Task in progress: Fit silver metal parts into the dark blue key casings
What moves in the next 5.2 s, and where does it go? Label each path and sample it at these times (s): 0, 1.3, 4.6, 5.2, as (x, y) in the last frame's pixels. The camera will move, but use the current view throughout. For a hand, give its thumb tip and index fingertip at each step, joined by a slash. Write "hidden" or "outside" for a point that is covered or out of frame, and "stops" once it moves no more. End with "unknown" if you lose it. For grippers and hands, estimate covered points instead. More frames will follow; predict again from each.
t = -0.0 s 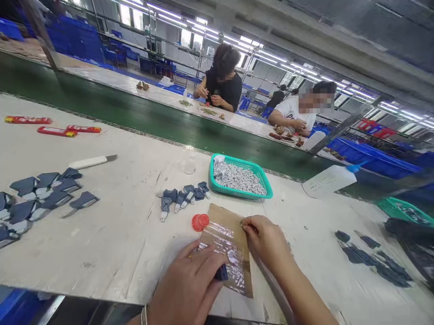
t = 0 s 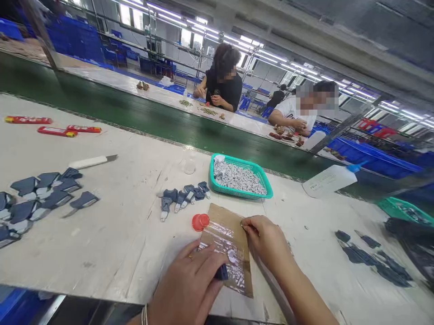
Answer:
dark blue key casing: (221, 272) (210, 280) hidden hidden
left hand: (216, 277)/(231, 263) (211, 292)/(210, 257) unknown
right hand: (249, 224)/(242, 227) (282, 259)/(275, 260) (283, 261)/(277, 261) (285, 288)/(274, 276)

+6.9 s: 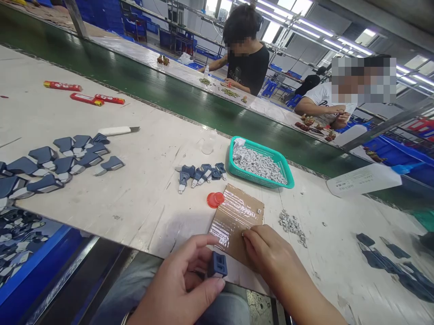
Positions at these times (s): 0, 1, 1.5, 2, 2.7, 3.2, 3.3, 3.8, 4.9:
dark blue key casing: (218, 265) (224, 281) (205, 238) (161, 208) (110, 174) stops
dark blue key casing: (183, 180) (183, 180) (183, 180) (183, 180) (179, 180) (198, 218) (199, 226) (211, 261) (220, 275)
small silver metal part: (243, 234) (234, 282) hidden hidden hidden hidden hidden hidden hidden
small silver metal part: hidden hidden hidden hidden hidden (276, 244) (276, 244) (248, 237) (232, 280)
left hand: (222, 277)/(220, 245) (224, 287)/(234, 257) (198, 241)/(204, 221) unknown
right hand: (251, 236)/(244, 237) (252, 288)/(237, 287) (255, 277)/(246, 250) (307, 241)/(300, 241) (282, 247)/(277, 243) (284, 254)/(278, 245) (285, 253)/(278, 248) (255, 241)/(249, 241) (246, 286)/(234, 285)

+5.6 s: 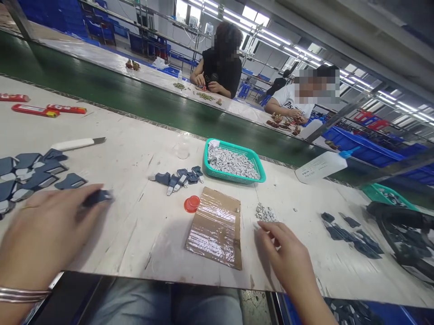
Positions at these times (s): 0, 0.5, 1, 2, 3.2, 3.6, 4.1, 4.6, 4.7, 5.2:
dark blue key casing: (105, 243) (35, 213) stops
dark blue key casing: (162, 179) (162, 179) (159, 179) (192, 277) (197, 284) (169, 235) (126, 214) (80, 193) stops
dark blue key casing: (172, 183) (172, 183) (172, 183) (172, 183) (172, 183) (172, 183) (172, 183) (168, 184) (168, 188) (209, 318)
small silver metal part: hidden hidden (255, 235) (221, 235) (207, 274) hidden hidden hidden hidden hidden
right hand: (263, 232)/(258, 225) (263, 226)/(260, 228) (260, 235)/(258, 241) (230, 236)/(224, 240) (225, 287)/(211, 285) (267, 238)/(263, 229) (262, 217)/(257, 216) (262, 219)/(259, 225) (261, 220)/(254, 219) (257, 221)/(250, 220)

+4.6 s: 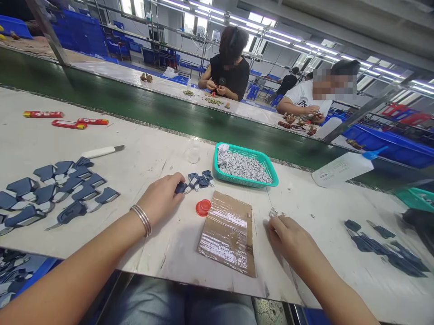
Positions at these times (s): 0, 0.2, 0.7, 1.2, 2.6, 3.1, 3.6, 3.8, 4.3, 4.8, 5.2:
dark blue key casing: (180, 188) (181, 192) (223, 321) (225, 320) hidden (197, 260) (133, 211) (113, 196) stops
dark blue key casing: (193, 183) (193, 183) (193, 183) (193, 183) (193, 183) (193, 183) (193, 183) (193, 183) (196, 186) (212, 274) (216, 280)
small silver metal part: hidden hidden (261, 223) (272, 238) hidden hidden hidden hidden hidden hidden hidden
small silver metal part: hidden hidden hidden hidden hidden hidden hidden hidden (267, 227) (271, 237) (268, 236)
left hand: (183, 192)/(187, 184) (182, 196)/(185, 186) (227, 321)/(232, 314) outside/(230, 311) unknown
right hand: (276, 225)/(272, 231) (275, 226)/(267, 224) (271, 226)/(263, 225) (280, 242)/(274, 240) unknown

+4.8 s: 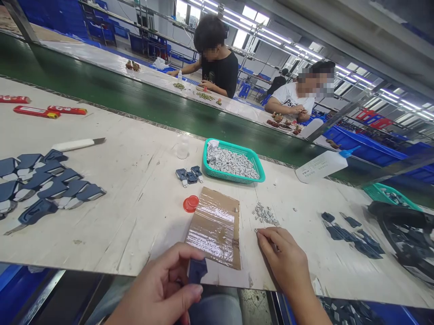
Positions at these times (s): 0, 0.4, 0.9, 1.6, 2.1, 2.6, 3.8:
dark blue key casing: (197, 270) (201, 276) (197, 272) (201, 270) (205, 276) (201, 272) (198, 273)
small silver metal part: (256, 230) (253, 230) (224, 235) (227, 254) (226, 265) (227, 246) (211, 276)
left hand: (203, 281)/(201, 257) (201, 286)/(205, 261) (199, 282)/(207, 257) (202, 286)/(207, 251) (203, 293)/(209, 257) (199, 288)/(205, 254) (193, 290)/(200, 256)
right hand: (262, 233)/(258, 233) (257, 232)/(254, 239) (229, 238)/(233, 257) (231, 255)/(230, 264) (227, 263)/(234, 279) (229, 251)/(233, 262) (224, 275)/(213, 287)

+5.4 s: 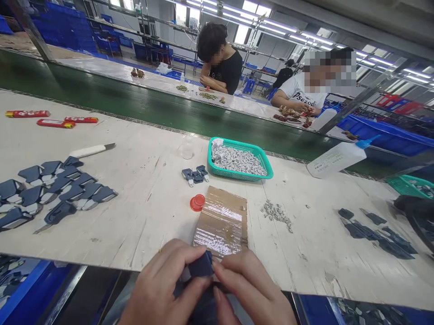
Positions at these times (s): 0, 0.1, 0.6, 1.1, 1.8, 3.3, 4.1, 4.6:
dark blue key casing: (201, 266) (186, 236) (115, 195) stops
dark blue key casing: (187, 174) (187, 174) (187, 174) (173, 175) (170, 248) (205, 276) (200, 287) (187, 262)
small silver metal part: hidden hidden hidden hidden (270, 215) (216, 275) (211, 286) hidden
left hand: (199, 265)/(207, 249) (181, 240)/(186, 224) (182, 175)/(182, 166) (181, 181)/(179, 172) (184, 252)/(180, 231) (208, 291)/(211, 259) (204, 304)/(204, 270) (188, 268)/(194, 249)
right hand: (224, 283)/(209, 262) (230, 273)/(218, 248) (287, 238)/(282, 234) (279, 217)/(276, 218) (277, 217)/(276, 227) (230, 279)/(219, 289) (223, 283)/(215, 290) (229, 278)/(213, 268)

